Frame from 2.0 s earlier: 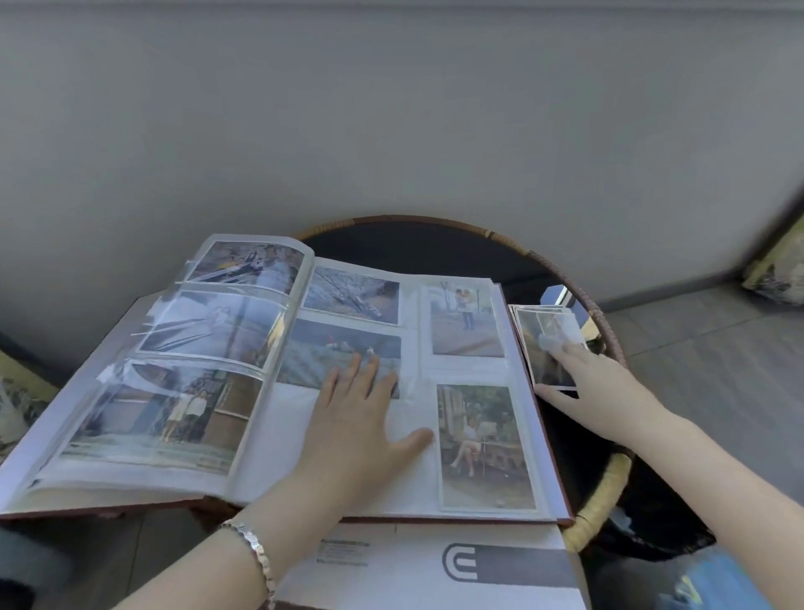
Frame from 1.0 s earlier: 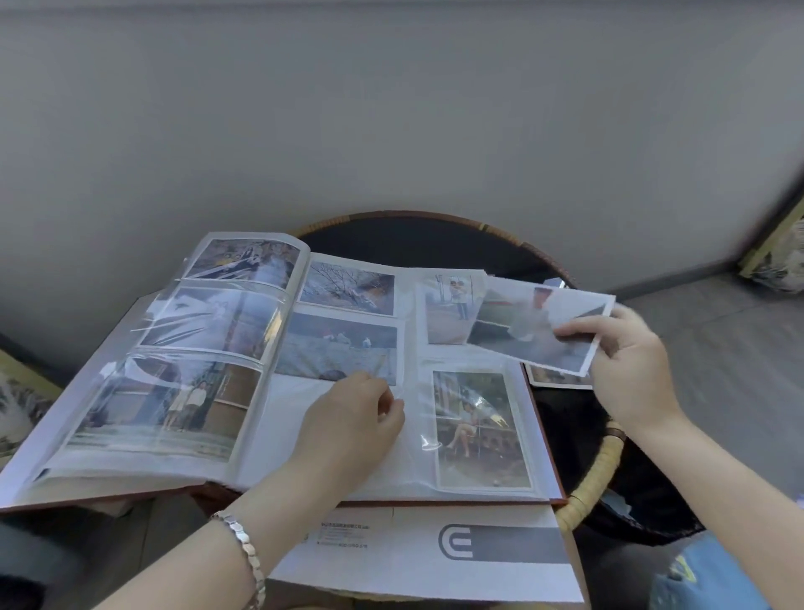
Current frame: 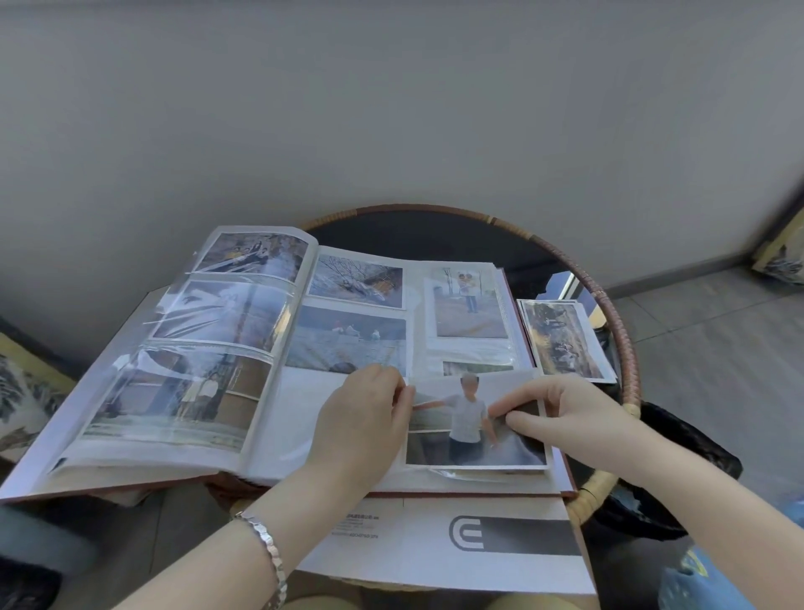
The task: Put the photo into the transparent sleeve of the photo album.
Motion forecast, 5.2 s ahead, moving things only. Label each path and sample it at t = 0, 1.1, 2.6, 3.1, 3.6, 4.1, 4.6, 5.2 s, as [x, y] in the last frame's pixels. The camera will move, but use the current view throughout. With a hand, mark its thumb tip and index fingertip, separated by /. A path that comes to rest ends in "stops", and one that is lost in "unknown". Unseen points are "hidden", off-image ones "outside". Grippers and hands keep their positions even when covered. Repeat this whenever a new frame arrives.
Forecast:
photo of a person in a white shirt: [475, 420] [416, 423] [316, 428] [293, 420] [293, 420] hidden hidden hidden
photo of a group in a rocky landscape: [560, 340] [560, 340] [560, 340] [560, 340] [560, 340] [551, 319] [555, 328] [557, 334]
left hand: [409, 377]/[398, 393] [391, 428]/[355, 350] [384, 450]/[357, 348] [406, 418]/[413, 403] [386, 254]/[402, 278] [343, 342]/[358, 323] stops
right hand: [499, 412]/[483, 412] [473, 390]/[467, 368] [403, 396]/[409, 365] [494, 321]/[501, 300] [412, 334]/[417, 276] [520, 345]/[529, 346] [561, 353]/[554, 351] [562, 355]/[556, 368]

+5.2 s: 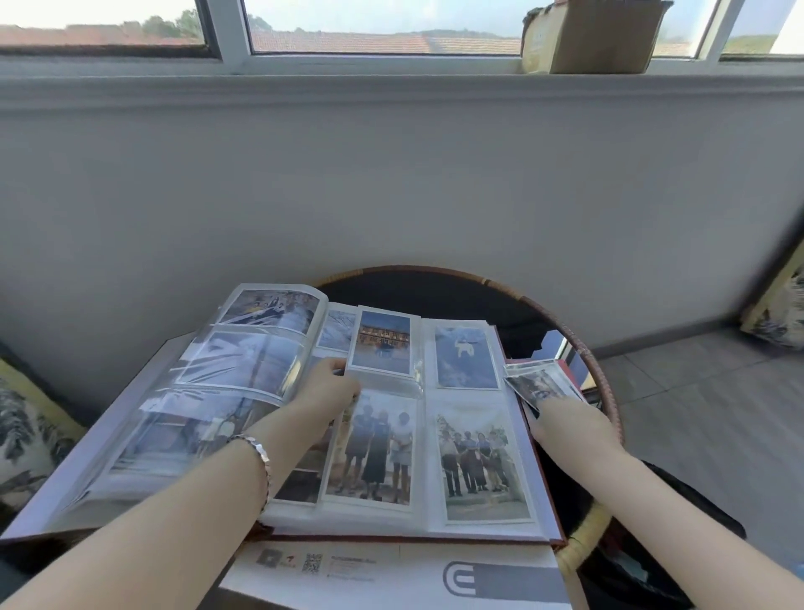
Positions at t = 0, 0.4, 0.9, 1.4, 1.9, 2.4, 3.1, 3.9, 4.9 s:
photo of a group in a rocky landscape: [544, 387] [523, 365] [207, 275] [162, 329] [154, 324] [180, 331] [230, 327] [236, 317] [240, 309]
photo album with transparent sleeves: [308, 421] [305, 422] [290, 395] [270, 396] [288, 392] [288, 392] [288, 392] [288, 392] [284, 386]
left hand: [352, 390]/[361, 371] [352, 387]/[355, 368] [164, 340]/[181, 330] [173, 312]/[174, 331] [134, 316]/[125, 314] [167, 317]/[159, 315] [212, 317]/[206, 319] [215, 310]/[200, 295] [225, 300]/[202, 294]
right hand: [549, 408]/[544, 421] [553, 392]/[534, 382] [273, 299]/[236, 293] [225, 342]/[197, 343] [225, 362]/[236, 344] [226, 362]/[233, 346] [245, 348]/[276, 309] [255, 361]/[275, 311] [255, 343]/[283, 302]

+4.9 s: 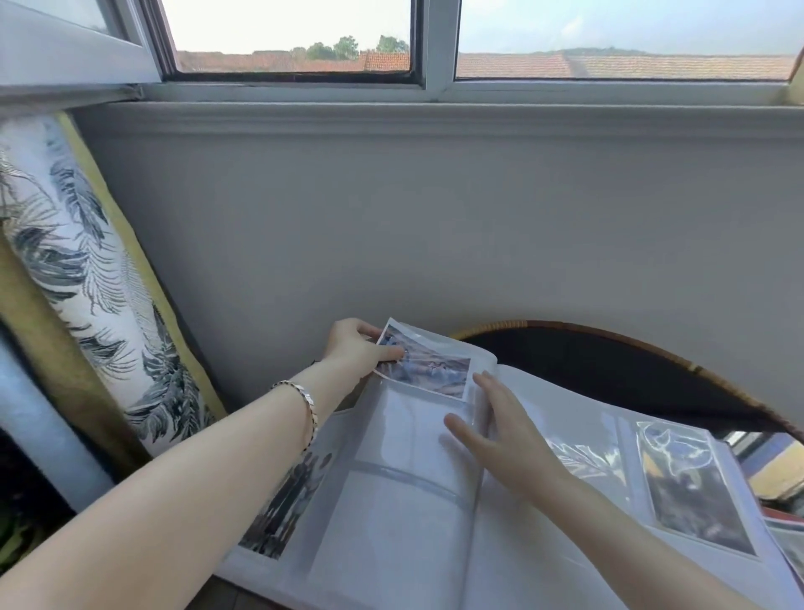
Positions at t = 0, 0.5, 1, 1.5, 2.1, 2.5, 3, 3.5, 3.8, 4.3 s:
photo of a group in a rocky landscape: [423, 365] [437, 354] [455, 352] [450, 354] [453, 360] [446, 362] [430, 367] [439, 378] stops
photo album with transparent sleeves: [477, 484] [476, 482] [480, 471] [475, 468] [470, 455] [467, 461] [471, 486] [466, 517] stops
left hand: [406, 349]/[385, 338] [413, 326]/[394, 318] [410, 305]/[416, 293] [391, 327]/[378, 371] [356, 324]/[345, 331] [341, 303]/[330, 309] [348, 356]/[321, 331] [482, 423]/[464, 379] [568, 453]/[571, 426] [682, 546]/[694, 543]
right hand: [443, 416]/[469, 365] [455, 414]/[479, 367] [443, 324]/[416, 284] [428, 312]/[422, 315] [426, 329]/[424, 322] [425, 322]/[398, 322] [482, 383]/[460, 381] [741, 512]/[716, 493] outside outside

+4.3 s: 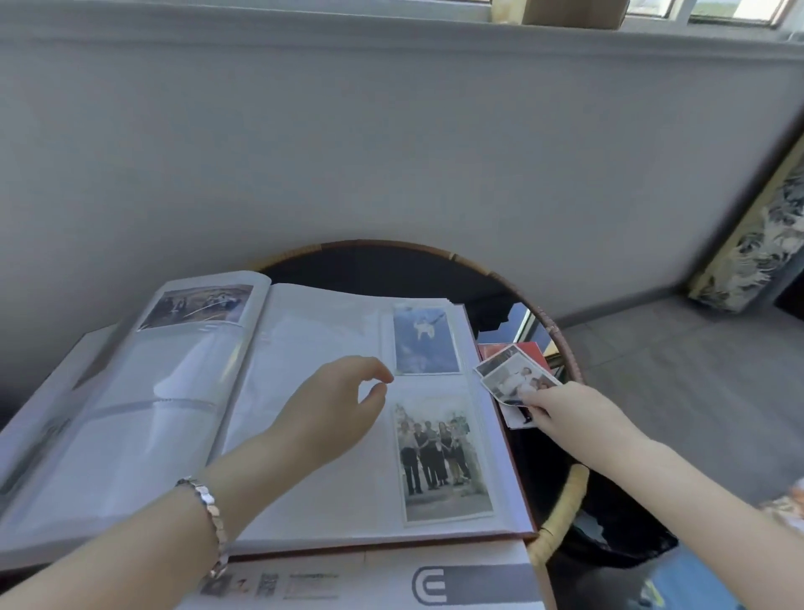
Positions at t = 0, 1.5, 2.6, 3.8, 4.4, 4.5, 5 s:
photo of a family indoors: [520, 380] [153, 343] [13, 277] [37, 301] [6, 293] [17, 297] [49, 291]
photo album with transparent sleeves: [239, 421] [283, 427] [250, 412] [260, 412] [255, 412] [254, 411] [266, 405]
left hand: [381, 375]/[396, 372] [89, 387]/[40, 407] outside outside outside outside outside
right hand: [531, 394]/[527, 404] [158, 325]/[158, 315] [50, 264]/[30, 251] [81, 290]/[64, 281] [69, 283]/[36, 262] [77, 290]/[45, 270] [101, 289]/[68, 275]

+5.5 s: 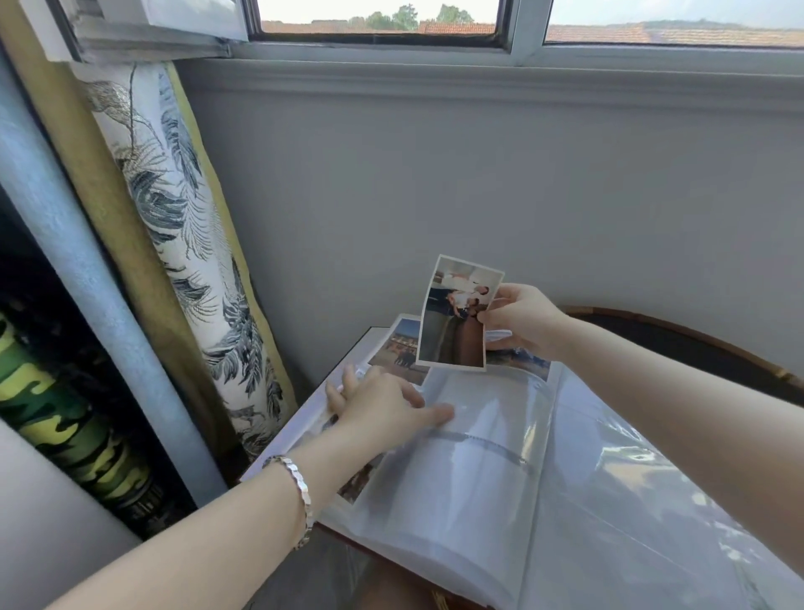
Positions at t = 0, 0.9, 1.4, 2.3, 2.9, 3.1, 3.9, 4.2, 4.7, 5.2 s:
photo of a family indoors: [457, 313] [404, 315] [406, 342] [423, 360] [444, 366] [436, 359] [464, 379] [458, 375] [468, 386] [477, 395]
left hand: [454, 405]/[426, 406] [437, 379]/[429, 394] [432, 380]/[431, 391] [374, 376]/[348, 386] [399, 399]/[371, 403] [385, 375]/[367, 386] [355, 290]/[350, 306] stops
right hand: [478, 325]/[465, 301] [432, 315]/[415, 303] [429, 336]/[406, 317] [418, 323]/[395, 313] [439, 332]/[413, 327] [434, 323]/[412, 316] [432, 328]/[421, 333] [425, 325]/[413, 326] [442, 319]/[415, 334] [434, 357]/[402, 343]

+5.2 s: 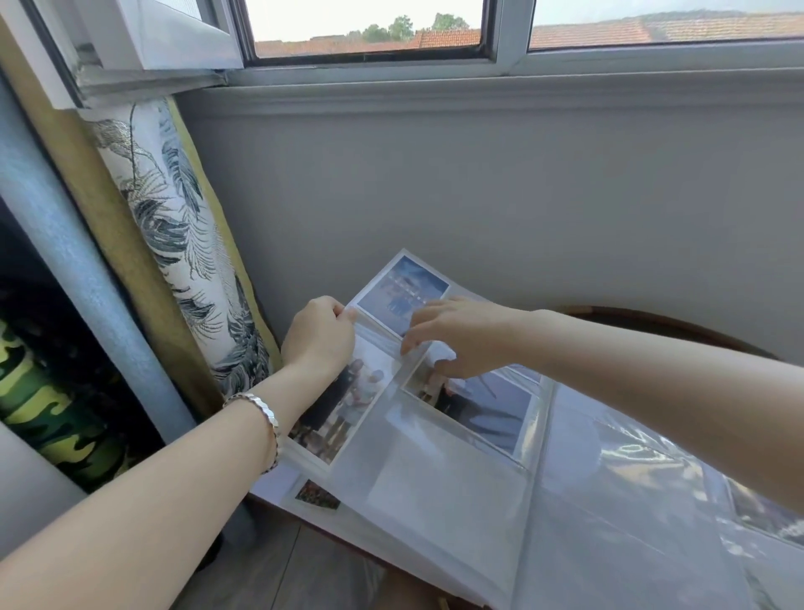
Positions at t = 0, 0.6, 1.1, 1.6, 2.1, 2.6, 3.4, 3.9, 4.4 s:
photo album with transparent sleeves: [528, 478] [526, 478] [525, 477] [527, 472] [528, 472] [525, 474] [524, 475] [531, 479] [549, 507]
left hand: [347, 302]/[347, 321] [348, 306]/[348, 324] [349, 308]/[347, 327] [348, 306]/[347, 323] [348, 308]/[346, 328] [349, 311]/[347, 331] [348, 305]/[347, 326] [343, 327]/[340, 345] [634, 471]/[644, 444]
right hand: [429, 364]/[398, 351] [422, 381]/[413, 369] [417, 364]/[417, 364] [422, 361]/[412, 356] [431, 356]/[431, 364] [432, 371]/[430, 372] [438, 353]/[435, 360] [438, 374]/[413, 361] outside

